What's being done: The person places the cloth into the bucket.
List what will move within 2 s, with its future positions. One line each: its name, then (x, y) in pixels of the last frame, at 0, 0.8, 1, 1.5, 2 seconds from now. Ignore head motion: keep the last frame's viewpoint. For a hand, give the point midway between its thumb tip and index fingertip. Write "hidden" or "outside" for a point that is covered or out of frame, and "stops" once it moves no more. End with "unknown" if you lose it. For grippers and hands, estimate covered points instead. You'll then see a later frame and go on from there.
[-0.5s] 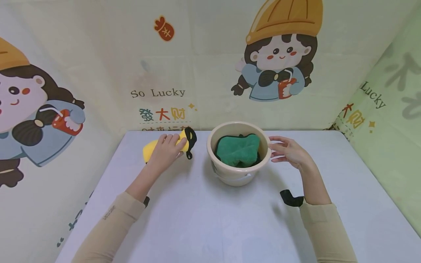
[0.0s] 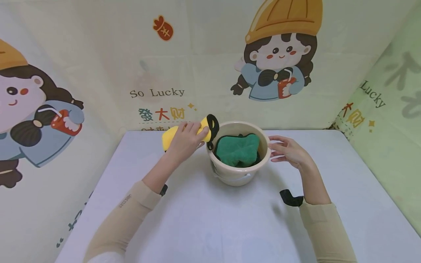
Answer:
yellow cloth with black trim: (190, 134) (228, 138) (237, 143) (239, 144) (239, 147)
left hand: (204, 136) (246, 148) (255, 152) (257, 156) (255, 161)

